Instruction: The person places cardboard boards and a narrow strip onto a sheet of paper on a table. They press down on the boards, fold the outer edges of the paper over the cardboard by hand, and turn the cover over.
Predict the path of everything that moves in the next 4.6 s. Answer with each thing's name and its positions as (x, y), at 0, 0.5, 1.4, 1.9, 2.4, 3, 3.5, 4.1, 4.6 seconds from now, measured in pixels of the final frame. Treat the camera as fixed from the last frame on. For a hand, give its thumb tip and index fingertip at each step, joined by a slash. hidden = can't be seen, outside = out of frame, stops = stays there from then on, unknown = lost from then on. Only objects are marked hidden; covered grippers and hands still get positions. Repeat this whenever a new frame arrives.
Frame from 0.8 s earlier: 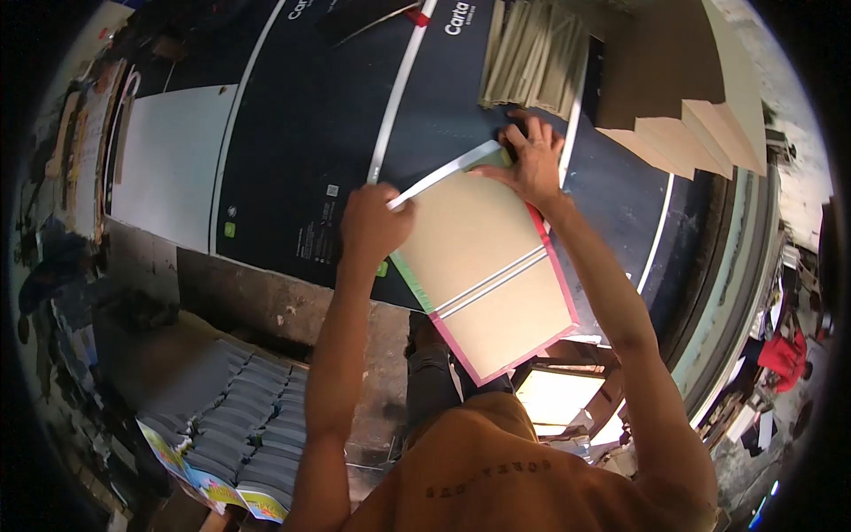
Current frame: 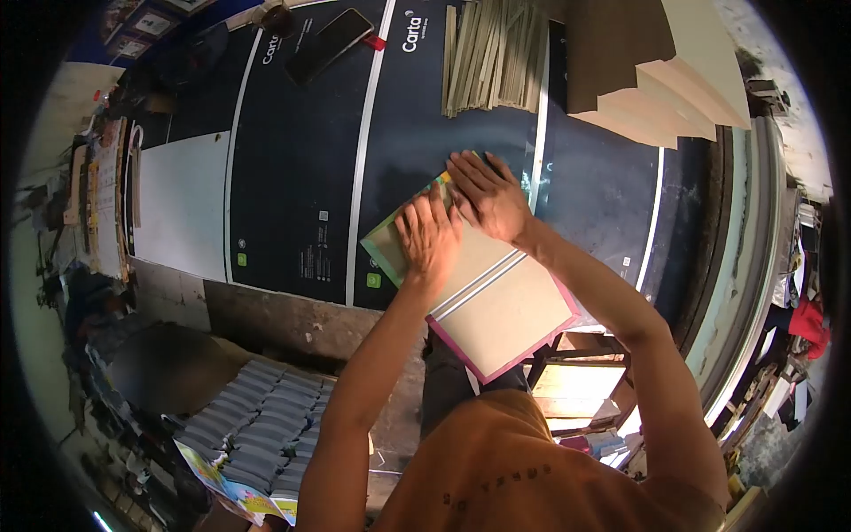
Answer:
colorful cardboard-backed book cover: (477, 277) (470, 279) (467, 282) (476, 282) (486, 275) (470, 262) (454, 225) stops
left hand: (455, 208)/(431, 182) (440, 228)/(408, 198) (411, 242)/(399, 217) (397, 173)/(371, 149) (417, 209)/(412, 177) (310, 287)/(316, 256) (407, 213)/(381, 186) (407, 213)/(381, 187) (399, 192)/(377, 173)
right hand: (459, 194)/(452, 165) (453, 197)/(449, 157) (414, 237)/(401, 201) (435, 236)/(431, 218) (530, 349)/(523, 354) (610, 269)/(602, 235) (444, 204)/(467, 158) (430, 228)/(458, 188) (475, 366)/(495, 328)

